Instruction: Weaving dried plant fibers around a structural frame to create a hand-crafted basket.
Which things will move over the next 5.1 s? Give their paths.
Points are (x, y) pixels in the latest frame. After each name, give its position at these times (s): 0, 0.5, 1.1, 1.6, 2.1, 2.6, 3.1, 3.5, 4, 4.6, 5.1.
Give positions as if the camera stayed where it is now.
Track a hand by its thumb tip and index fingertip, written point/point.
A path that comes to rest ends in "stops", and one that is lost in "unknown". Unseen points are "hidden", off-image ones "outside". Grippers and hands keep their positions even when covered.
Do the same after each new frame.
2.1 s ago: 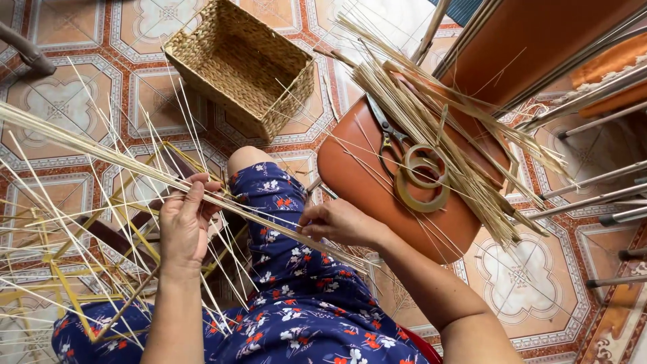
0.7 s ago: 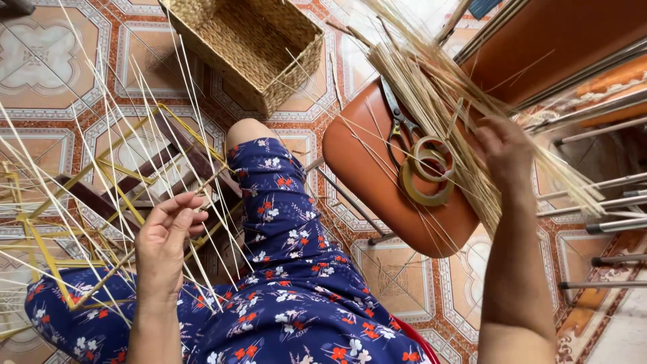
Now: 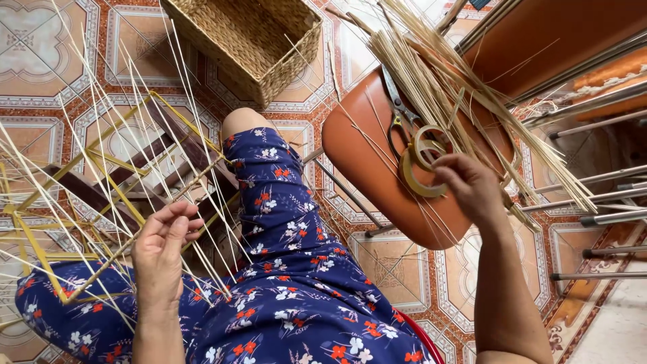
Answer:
small bundle of thin pale sticks: hidden hidden hidden hidden hidden hidden hidden hidden hidden (466, 95) (509, 85)
smaller roll of brown tape: (433, 147) (433, 147) (433, 147) (433, 147) (433, 147) (450, 128) (428, 162) (519, 90) (493, 109) (484, 97) (484, 97)
larger roll of yellowish tape: (425, 172) (425, 172) (425, 172) (425, 172) (425, 172) (425, 172) (419, 166) (507, 92) (485, 112) (479, 104) (479, 104)
left hand: (184, 217)/(185, 205) (245, 222)/(249, 211) (242, 225)/(247, 213) (241, 225)/(246, 214) (243, 226)/(248, 215) (246, 225)/(251, 214) (247, 226)/(252, 215) (247, 226)/(252, 216) (251, 226)/(256, 216) (246, 228)/(251, 217) (246, 227)/(251, 217)
right hand: (442, 167)/(437, 163) (395, 182)/(402, 178) (369, 148)/(380, 143) (411, 109)/(408, 112) (494, 74)/(502, 67) (453, 149)/(457, 143) (416, 191)/(423, 179) (502, 123)/(504, 119) (490, 139)/(493, 144) (486, 127)/(481, 131) (515, 111)/(500, 115)

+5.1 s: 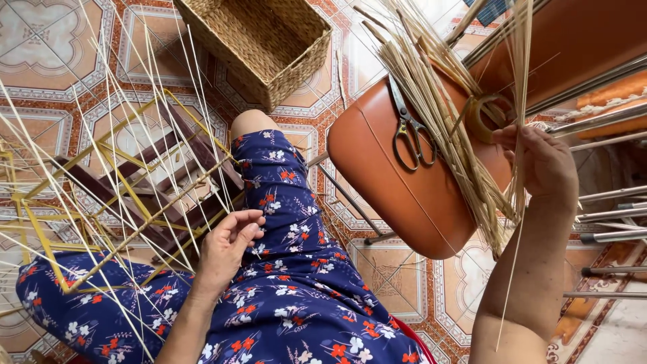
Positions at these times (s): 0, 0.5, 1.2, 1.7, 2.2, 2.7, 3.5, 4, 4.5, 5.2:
small bundle of thin pale sticks: (522, 101) (474, 118) (451, 99) (235, 172) (90, 180) (70, 179) (66, 179) (50, 218) (102, 201) (174, 178)
left hand: (254, 224)/(259, 214) (257, 224)/(261, 214) (242, 214)/(246, 201) (239, 165)/(260, 169) (110, 169)/(136, 166) (151, 185)/(183, 175) (95, 171)/(138, 181) outside/(30, 210) unknown
right hand: (526, 127)/(510, 130) (476, 142)/(480, 142) (461, 129)/(451, 126) (340, 191)/(337, 177) (433, 130)/(436, 118) (221, 191)/(214, 197) (268, 213)/(259, 204) (288, 230)/(304, 242) (410, 190)/(422, 185) (304, 174)/(300, 173)

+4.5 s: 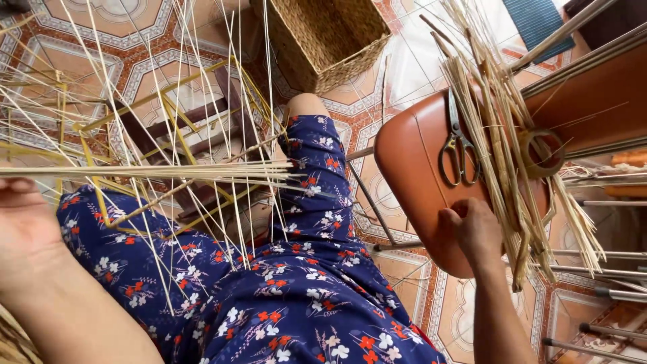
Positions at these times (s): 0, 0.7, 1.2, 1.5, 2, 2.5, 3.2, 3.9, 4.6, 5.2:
small bundle of thin pale sticks: (179, 152) (254, 145) (258, 148) (269, 151) (281, 165) (309, 146) (433, 151) (377, 135) stops
dark metal scissors: (456, 136) (456, 136) (456, 136) (457, 137) (523, 137) (475, 125) stops
brown padded metal chair: (462, 180) (462, 180) (462, 180) (462, 180) (462, 180) (462, 180) (462, 180) (462, 180) (464, 190) (441, 165)
right hand: (448, 207)/(460, 206) (361, 168)/(356, 167) (376, 171)/(376, 161) (457, 168)/(473, 158) (509, 170)/(518, 167) (367, 207)/(368, 182) (442, 180)/(457, 160) (501, 176)/(499, 178) (498, 271)/(491, 266) (482, 245)/(468, 247)

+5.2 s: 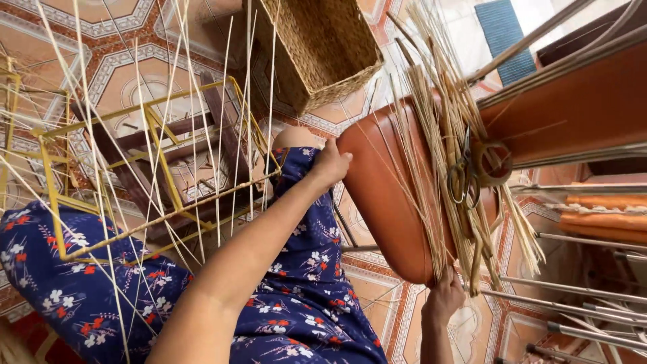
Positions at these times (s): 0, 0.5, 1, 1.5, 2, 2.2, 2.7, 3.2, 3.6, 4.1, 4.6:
brown padded metal chair: (420, 187) (406, 165) stops
yellow wire basket frame with stakes: (157, 164) (157, 164) (157, 164) (156, 141) (166, 138) (176, 144) (166, 143) (199, 122) (205, 86) (181, 79) (159, 98)
small dark wooden stool: (170, 160) (170, 160) (170, 160) (170, 160) (170, 160) (170, 160) (170, 160) (170, 160) (189, 150) (193, 143) (164, 129)
left hand: (351, 155)/(337, 142) (323, 162)/(322, 139) (137, 197)/(145, 177) (74, 235)/(62, 219) (103, 218)/(108, 208) (124, 233)/(113, 220) (107, 256)/(103, 237) (75, 235)/(71, 214) (151, 196)/(145, 189) (211, 190)/(209, 174) (188, 157)/(176, 163)
right hand: (450, 267)/(436, 267) (489, 280)/(487, 277) (375, 166)/(379, 157) (281, 139)/(278, 136) (280, 149)/(271, 148) (281, 154)/(275, 155) (283, 151)/(278, 139) (308, 141)/(300, 131) (317, 141)/(310, 124) (316, 145)/(310, 128) (308, 145)/(300, 128)

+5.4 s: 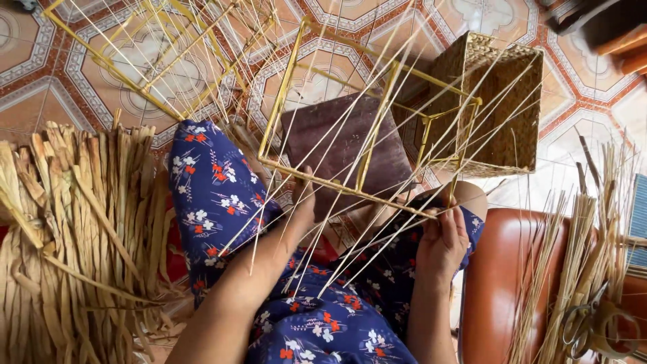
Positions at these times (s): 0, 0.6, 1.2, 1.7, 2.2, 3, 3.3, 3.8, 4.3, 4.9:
yellow wire basket frame with stakes: (369, 119) (358, 136) (351, 164) (355, 167) (347, 170) (349, 155) (350, 145) stops
small dark wooden stool: (346, 152) (336, 162) stops
flat dried fiber strand: hidden hidden hidden hidden hidden (146, 234) (54, 218) (294, 208) (480, 185) (390, 192)
left hand: (310, 168)/(307, 170) (331, 274)/(338, 264) (180, 225)/(167, 209) outside outside (155, 186)/(147, 190) outside (272, 215)/(278, 216) (254, 197)/(260, 186) (275, 221)/(279, 225)
right hand: (449, 211)/(449, 194) (433, 202)/(430, 190) (434, 224)/(431, 212) (445, 225)/(446, 213) (437, 228)/(433, 210) (441, 223)/(440, 208) (465, 217)/(464, 202) (372, 221)/(363, 184) (567, 223)/(534, 208) (359, 198)/(351, 175)

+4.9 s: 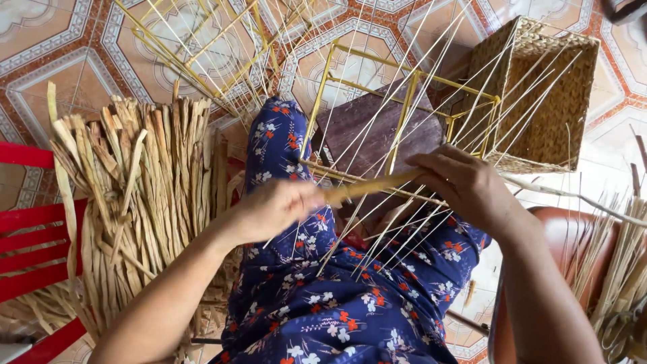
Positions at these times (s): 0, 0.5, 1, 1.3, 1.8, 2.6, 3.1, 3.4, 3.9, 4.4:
flat dried fiber strand: (445, 174) (405, 214) (393, 216) (378, 224) (381, 197) (380, 191) (342, 183) (349, 182) (337, 188) (357, 181)
left hand: (323, 198)/(324, 203) (372, 222)/(361, 213) (320, 218)/(329, 223) (298, 207)/(304, 212) (290, 148)/(293, 136) (294, 154)/(284, 151) (247, 143)/(244, 143) (291, 149)/(288, 139) (292, 159)/(289, 158) (340, 176)/(340, 164)
right hand: (411, 178)/(405, 154) (408, 221)/(409, 230) (397, 227)/(393, 225) (379, 229)/(373, 221) (348, 176)/(369, 190) (352, 173)/(362, 179) (332, 176)/(342, 180) (343, 182)/(345, 184) (335, 195)/(338, 186) (358, 185)/(368, 165)

